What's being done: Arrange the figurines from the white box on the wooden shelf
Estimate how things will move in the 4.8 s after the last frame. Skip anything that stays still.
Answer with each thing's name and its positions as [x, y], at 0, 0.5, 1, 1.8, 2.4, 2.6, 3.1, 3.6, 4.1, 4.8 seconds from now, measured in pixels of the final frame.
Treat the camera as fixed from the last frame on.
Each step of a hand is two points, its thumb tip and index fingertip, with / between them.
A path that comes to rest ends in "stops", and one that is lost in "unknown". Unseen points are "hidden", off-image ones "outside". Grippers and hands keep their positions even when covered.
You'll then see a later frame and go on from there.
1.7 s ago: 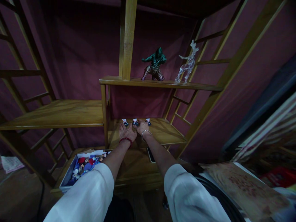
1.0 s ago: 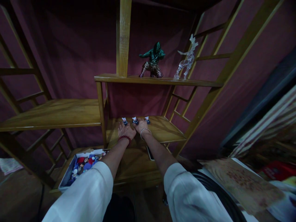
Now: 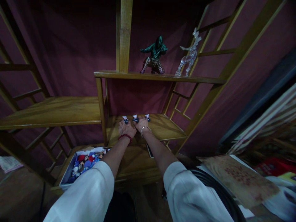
left hand: [133, 127]/[130, 123] [133, 127]/[130, 123] [133, 127]/[130, 124] [132, 129]/[129, 123] [130, 140]/[134, 138] [129, 144]/[133, 143] [108, 165]/[111, 161] [95, 176]/[95, 177] [95, 174]/[92, 178] [91, 175]/[95, 169]
right hand: [134, 121]/[137, 119] [134, 122]/[138, 119] [134, 122]/[138, 120] [135, 123]/[138, 119] [136, 130]/[136, 128] [133, 134]/[132, 134] [110, 160]/[106, 159] [99, 172]/[97, 171] [97, 172]/[98, 173] [99, 170]/[99, 170]

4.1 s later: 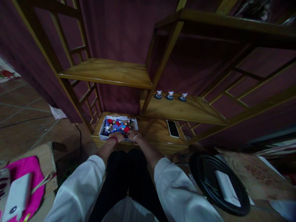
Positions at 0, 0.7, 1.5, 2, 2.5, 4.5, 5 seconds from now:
left hand: [125, 135]/[121, 138] [121, 135]/[124, 132] [121, 136]/[123, 132] [121, 136]/[124, 132] [121, 136]/[125, 131] [123, 134]/[128, 131] [124, 132]/[125, 132]
right hand: [126, 135]/[126, 136] [127, 134]/[127, 134] [127, 133]/[125, 129] [128, 132]/[126, 129] [128, 133]/[127, 130] [128, 132]/[128, 131] [127, 132]/[127, 133]

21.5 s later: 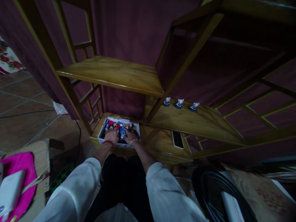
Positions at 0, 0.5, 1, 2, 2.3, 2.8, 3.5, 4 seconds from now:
right hand: [125, 136]/[125, 129] [124, 137]/[124, 132] [126, 136]/[123, 134] [125, 136]/[125, 136] [124, 137]/[122, 136] [125, 136]/[121, 135] [123, 137]/[119, 136] [124, 138]/[118, 135]

